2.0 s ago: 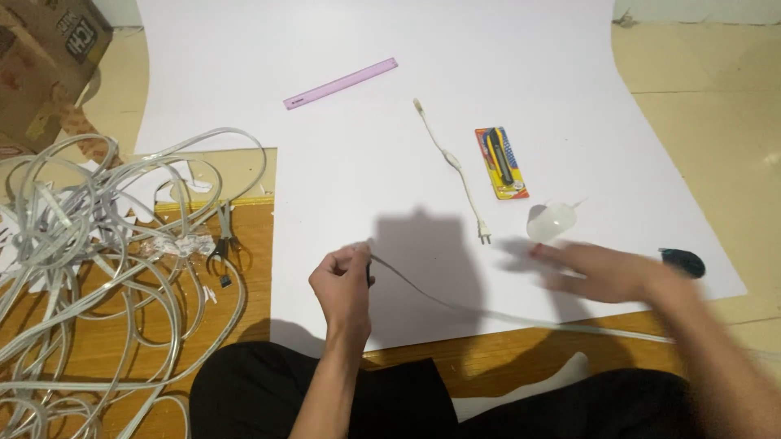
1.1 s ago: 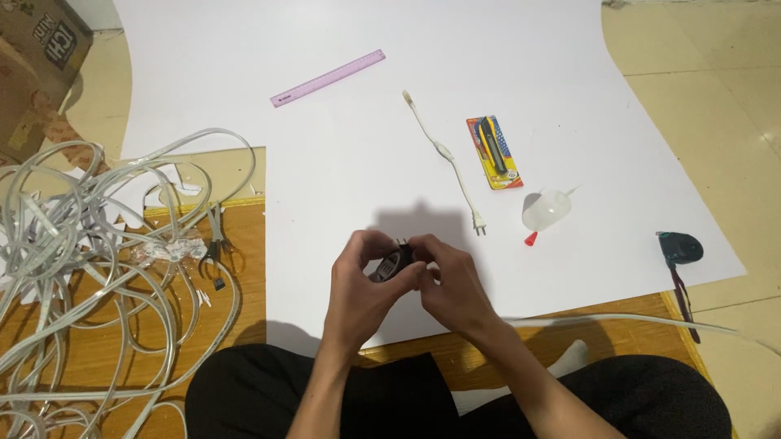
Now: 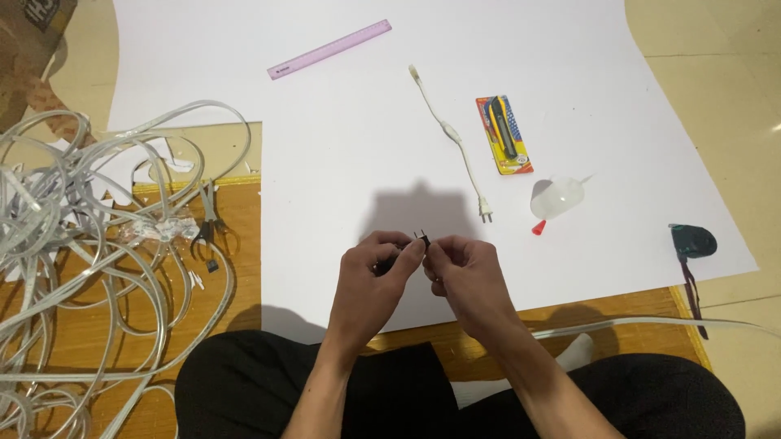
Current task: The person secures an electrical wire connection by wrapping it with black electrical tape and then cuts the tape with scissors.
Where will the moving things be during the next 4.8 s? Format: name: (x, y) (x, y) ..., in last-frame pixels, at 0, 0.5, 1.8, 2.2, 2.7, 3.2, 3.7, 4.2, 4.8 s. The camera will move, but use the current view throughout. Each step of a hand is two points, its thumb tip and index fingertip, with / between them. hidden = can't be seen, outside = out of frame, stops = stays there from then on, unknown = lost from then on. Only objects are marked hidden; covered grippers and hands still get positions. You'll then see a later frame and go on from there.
roll of black electrical tape: (386, 262) (387, 262) (399, 255) (393, 252) (389, 249) (399, 258) (392, 258) (395, 255) (403, 256)
flat translucent cable with two-pin end: (549, 333) (551, 334) (549, 317) (549, 320) (561, 326) (566, 326) (551, 331) (553, 329) (569, 345)
right hand: (430, 251)/(417, 253) (435, 246)/(418, 247) (440, 246)/(431, 245) (446, 243)/(432, 242) (431, 243)/(424, 245) (429, 243)/(432, 245) (419, 250)/(421, 246) (438, 244)/(426, 234) (451, 255)/(434, 244)

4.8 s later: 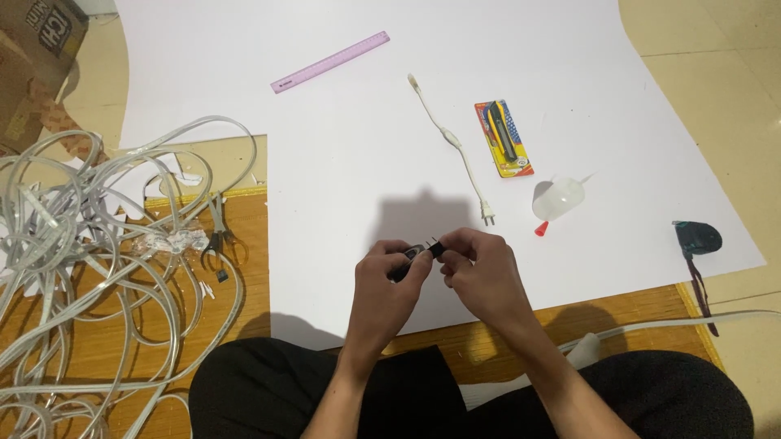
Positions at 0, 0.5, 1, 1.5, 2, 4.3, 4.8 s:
roll of black electrical tape: (405, 261) (402, 264) (397, 272) (395, 270) (409, 264) (346, 267) (346, 280)
flat translucent cable with two-pin end: (571, 344) (570, 344) (572, 344) (569, 344) (562, 345) (580, 270) (565, 285)
left hand: (430, 251)/(427, 282) (430, 254)/(424, 289) (433, 256)/(425, 297) (427, 258)/(421, 294) (438, 257)/(431, 280) (340, 243)/(350, 243) (344, 254)/(348, 262)

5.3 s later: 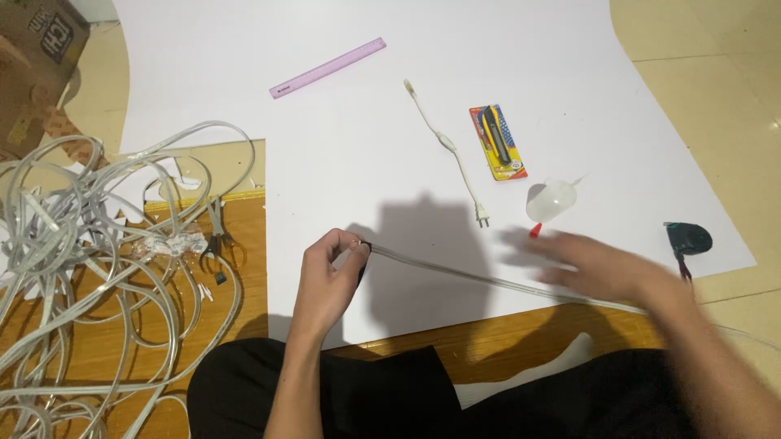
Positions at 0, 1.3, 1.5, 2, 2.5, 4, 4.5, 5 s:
roll of black electrical tape: (362, 267) (403, 260) (402, 260) (390, 265) (407, 256) (406, 254) (401, 263) (408, 286)
flat translucent cable with two-pin end: (549, 294) (567, 324) (577, 327) (560, 337) (557, 336) (576, 324) (572, 326) (579, 350)
left hand: (362, 252)/(367, 260) (420, 267)/(417, 249) (418, 267)/(419, 248) (411, 260)/(414, 252) (428, 259)/(418, 279) (421, 257)/(416, 283) (425, 268)/(418, 280) (427, 291)/(417, 299)
right hand: (543, 280)/(513, 255) (431, 253)/(421, 271) (422, 253)/(423, 265) (420, 261)/(412, 251) (441, 251)/(428, 249) (439, 259)/(425, 261) (431, 258)/(427, 256) (443, 283)/(440, 286)

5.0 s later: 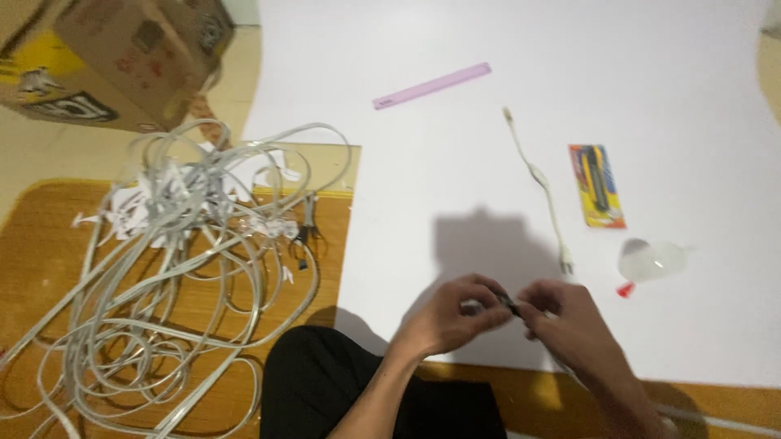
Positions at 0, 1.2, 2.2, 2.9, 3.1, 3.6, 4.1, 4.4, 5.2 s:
roll of black electrical tape: (486, 305) (498, 309) (497, 298) (538, 283) (546, 287) (542, 293) (524, 292) (517, 287) (518, 277)
flat translucent cable with two-pin end: (671, 412) (679, 391) (664, 375) (629, 387) (630, 384) (628, 385) (625, 381) (615, 375) (625, 366)
scissors with black and orange handles: (305, 229) (319, 235) (478, 281) (529, 346) (548, 358) (548, 336) (543, 329) (536, 326) (535, 331)
left hand: (505, 314)/(492, 320) (350, 250)/(334, 238) (496, 301)/(490, 295) (555, 365)/(557, 381) (562, 387)/(571, 390) (565, 361)/(585, 356) (558, 360)/(582, 353) (555, 364)/(572, 356) (548, 364)/(567, 351)
right hand: (519, 310)/(515, 312) (526, 293)/(517, 291) (540, 288)/(527, 282) (569, 279)/(563, 291) (570, 273)/(565, 290) (568, 276)/(560, 291) (558, 276)/(556, 287) (556, 278)/(543, 284) (558, 281)/(554, 282)

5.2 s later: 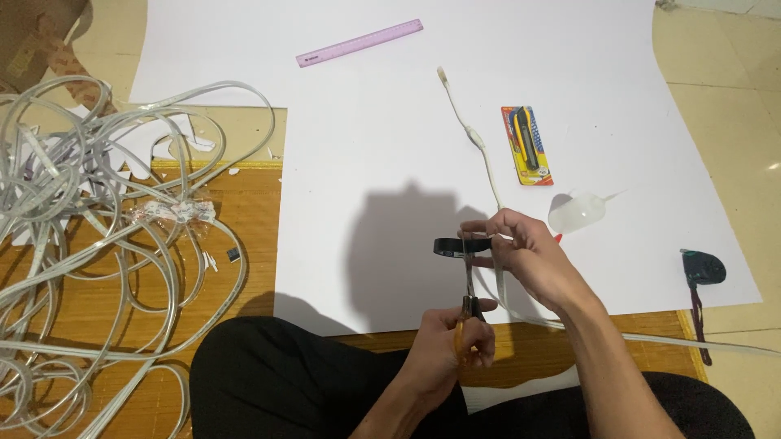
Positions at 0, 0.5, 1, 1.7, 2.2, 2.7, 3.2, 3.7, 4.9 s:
roll of black electrical tape: (451, 246) (444, 251) (444, 251) (462, 276) (468, 286) (368, 230) (240, 247) (238, 242) (254, 243)
flat translucent cable with two-pin end: (553, 324) (549, 321) (549, 320) (548, 320) (576, 327) (581, 327) (569, 328) (556, 327) (628, 333)
scissors with black and orange handles: (470, 300) (466, 300) (466, 299) (460, 284) (436, 248) (352, 199) (221, 230) (226, 234) (240, 236)
left hand: (484, 332)/(501, 316) (481, 331)/(496, 312) (485, 327)/(496, 314) (483, 316)/(485, 296) (456, 275)/(432, 259) (351, 228)/(346, 215) (247, 260)/(213, 250) (222, 248)/(216, 245) (453, 270)/(452, 271)
right hand: (490, 247)/(486, 249) (489, 255)/(480, 254) (489, 261)/(477, 253) (491, 254)/(478, 257) (530, 230)/(522, 242) (536, 225)/(526, 242) (514, 238)/(504, 248) (494, 250)/(486, 253) (476, 261)/(467, 270)

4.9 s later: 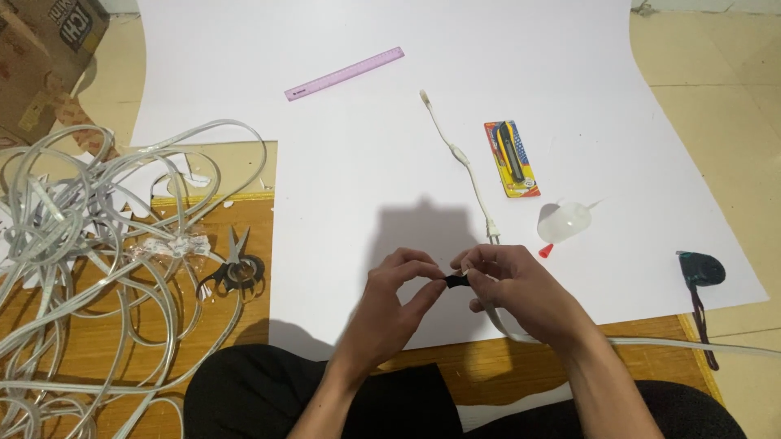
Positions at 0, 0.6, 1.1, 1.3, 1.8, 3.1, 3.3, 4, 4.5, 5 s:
flat translucent cable with two-pin end: (620, 341) (607, 343) (589, 338) (587, 336) (587, 339) (596, 347) (597, 349) (587, 359) (584, 355) (581, 342)
left hand: (443, 286)/(443, 288) (280, 251)/(268, 228) (448, 270)/(446, 262) (441, 265)/(441, 265) (439, 264)/(440, 265) (422, 282)/(432, 266) (425, 279)/(433, 269) (430, 261)/(424, 269) (430, 268)/(428, 274) (432, 274)/(431, 282)
right hand: (467, 275)/(459, 286) (456, 271)/(447, 272) (456, 269)/(446, 260) (458, 266)/(449, 256) (454, 264)/(450, 264) (452, 271)/(435, 255) (454, 275)/(438, 256) (444, 273)/(435, 258) (445, 276)/(435, 262) (444, 284)/(433, 275)

